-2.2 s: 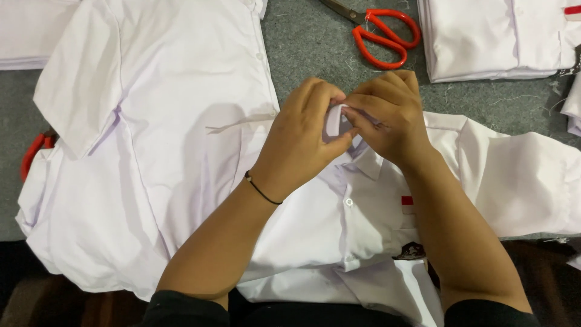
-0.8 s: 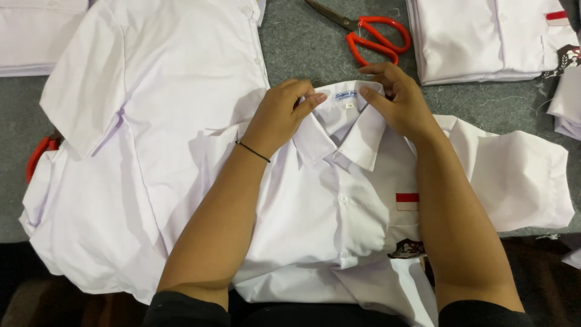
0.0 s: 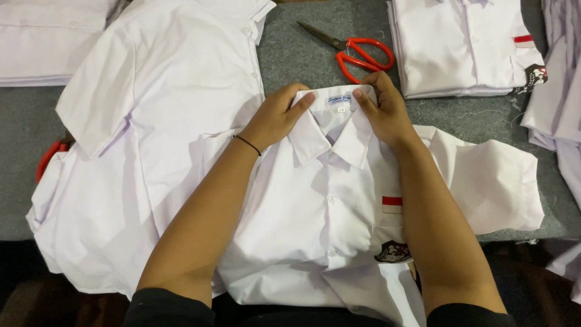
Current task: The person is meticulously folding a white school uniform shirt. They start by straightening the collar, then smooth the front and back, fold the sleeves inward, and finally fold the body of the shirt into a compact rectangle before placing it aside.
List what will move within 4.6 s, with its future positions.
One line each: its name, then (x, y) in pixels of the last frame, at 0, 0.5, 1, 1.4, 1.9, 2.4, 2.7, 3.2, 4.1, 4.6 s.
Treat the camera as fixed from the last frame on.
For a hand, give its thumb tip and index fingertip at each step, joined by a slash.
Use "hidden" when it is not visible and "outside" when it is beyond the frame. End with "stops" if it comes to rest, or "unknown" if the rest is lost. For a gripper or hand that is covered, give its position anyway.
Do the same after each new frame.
left hand: (316, 94)/(310, 97) (316, 98)/(293, 114) (278, 114)/(272, 121) (276, 113)/(272, 114) (271, 113)/(267, 116) (271, 102)/(276, 97) (325, 142)/(320, 109) (328, 135)/(317, 99) (344, 132)/(343, 115) (354, 105)/(344, 120)
right hand: (359, 90)/(362, 85) (352, 95)/(361, 92) (380, 125)/(388, 124) (394, 110)/(394, 97) (326, 138)/(332, 138) (324, 138)/(330, 121) (337, 144)/(338, 113) (328, 146)/(343, 101) (461, 144)/(469, 129) (529, 158)/outside

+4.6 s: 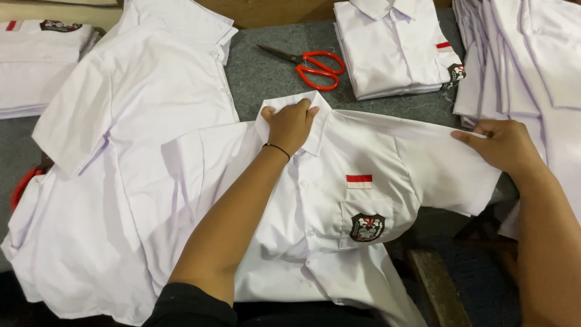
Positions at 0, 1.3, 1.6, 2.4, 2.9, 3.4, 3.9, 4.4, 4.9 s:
white school uniform shirt: (310, 223) (310, 226) (311, 228) (310, 231) (306, 228) (305, 227) (306, 223) (321, 174) (317, 172)
left hand: (313, 107)/(306, 121) (340, 168)/(346, 153) (335, 172)/(340, 157) (349, 207)/(355, 186) (360, 261)/(372, 247) (263, 175)/(268, 160) (230, 135)/(227, 123) (200, 32)/(212, 29) (298, 192)/(294, 160)
right hand: (457, 134)/(497, 144) (360, 189)/(361, 187) (362, 201)/(366, 203) (389, 180)/(386, 181) (401, 181)/(399, 204) (392, 175)/(393, 174) (391, 135)/(400, 110) (476, 31)/(474, 34) (333, 177)/(331, 152)

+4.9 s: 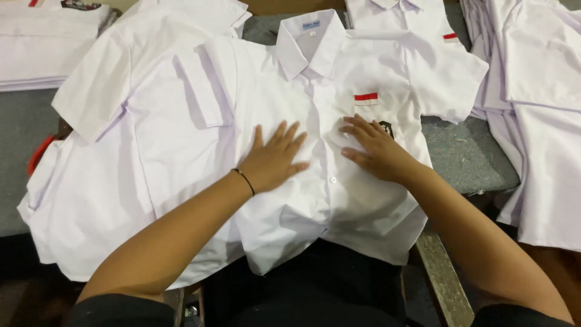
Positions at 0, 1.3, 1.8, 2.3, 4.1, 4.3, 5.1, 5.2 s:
white school uniform shirt: (327, 150) (330, 147) (331, 146) (330, 145) hidden (475, 82) (372, 163) (367, 167)
left hand: (308, 167)/(305, 138) (324, 192)/(335, 175) (338, 242)/(358, 207) (324, 251)/(326, 225) (397, 164)/(394, 117) (330, 72)/(329, 57) (287, 123)/(272, 90) (304, 114)/(285, 81)
right hand: (343, 154)/(341, 131) (350, 218)/(339, 191) (361, 253)/(362, 256) (388, 198)/(384, 194) unknown

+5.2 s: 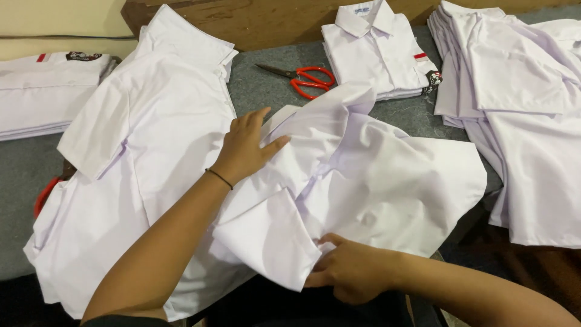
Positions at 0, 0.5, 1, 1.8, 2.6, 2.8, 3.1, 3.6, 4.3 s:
white school uniform shirt: (350, 182) (341, 190) (317, 168) (325, 163) (316, 161) (315, 165) (314, 166) stops
left hand: (287, 138)/(268, 110) (311, 123)/(302, 109) (201, 96)/(181, 112) (216, 133)/(201, 106) (220, 210)/(229, 182) (191, 208)/(210, 189) (198, 233)/(209, 204) (280, 201)/(284, 182) (326, 222)/(329, 195)
right hand: (336, 286)/(297, 282) (391, 147)/(395, 130) (420, 130)/(423, 134) (433, 145)/(416, 123) (421, 133)/(422, 132) (446, 108)/(446, 112) (446, 104)/(447, 104) (362, 146)/(355, 139) (363, 100)/(364, 73)

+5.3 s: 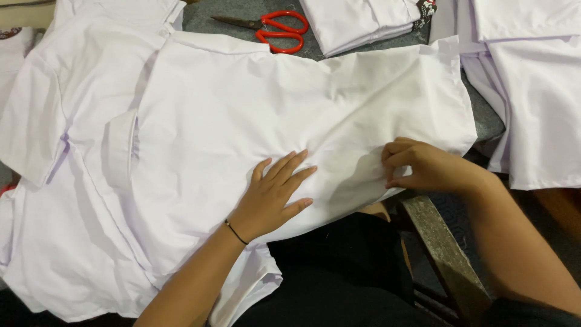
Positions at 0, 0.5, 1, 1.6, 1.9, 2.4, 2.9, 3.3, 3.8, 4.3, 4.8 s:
white school uniform shirt: (290, 145) (285, 144) (302, 143) (284, 73) (271, 66) (267, 61) (264, 71) (267, 75) (265, 73) stops
left hand: (310, 200)/(314, 170) (301, 197)/(306, 167) (166, 84)/(142, 63) outside (175, 95)/(154, 53) (162, 185)/(159, 167) (154, 192)/(158, 176) (154, 193)/(158, 179) (153, 189)/(155, 176) (124, 205)/(151, 182) (130, 173)/(149, 162)
right hand: (390, 189)/(392, 185) (433, 149)/(437, 144) (435, 61)/(457, 52) outside (384, 59)/(380, 45) (434, 114)/(458, 86) (456, 118)/(458, 101) (434, 122)/(434, 111) (423, 142)/(425, 145) (446, 126)/(440, 120) (450, 135)/(442, 123)

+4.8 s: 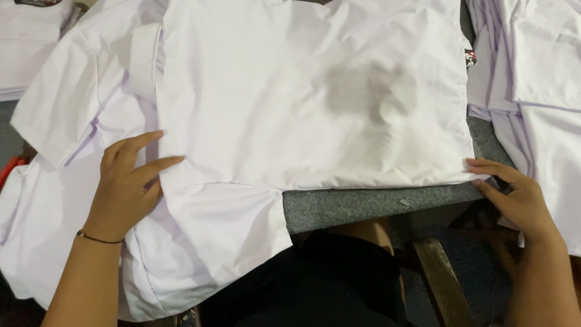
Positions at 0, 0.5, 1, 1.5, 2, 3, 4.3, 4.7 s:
white school uniform shirt: (309, 95) (303, 105) (312, 106) (313, 110) (311, 111) (312, 128) (310, 123) (309, 124)
left hand: (156, 167)/(179, 160) (146, 194)/(174, 193) (205, 189)/(198, 185) (288, 214)/(290, 221) (146, 195)/(183, 186) (135, 187)/(154, 172) (159, 167)/(150, 162) (156, 178)/(144, 163)
right hand: (476, 183)/(470, 170) (485, 188)/(484, 187) (478, 188)/(478, 184) (479, 190)/(477, 184) (492, 176)/(489, 174) (505, 163)/(505, 176) (468, 152)/(482, 159) (471, 151)/(482, 160)

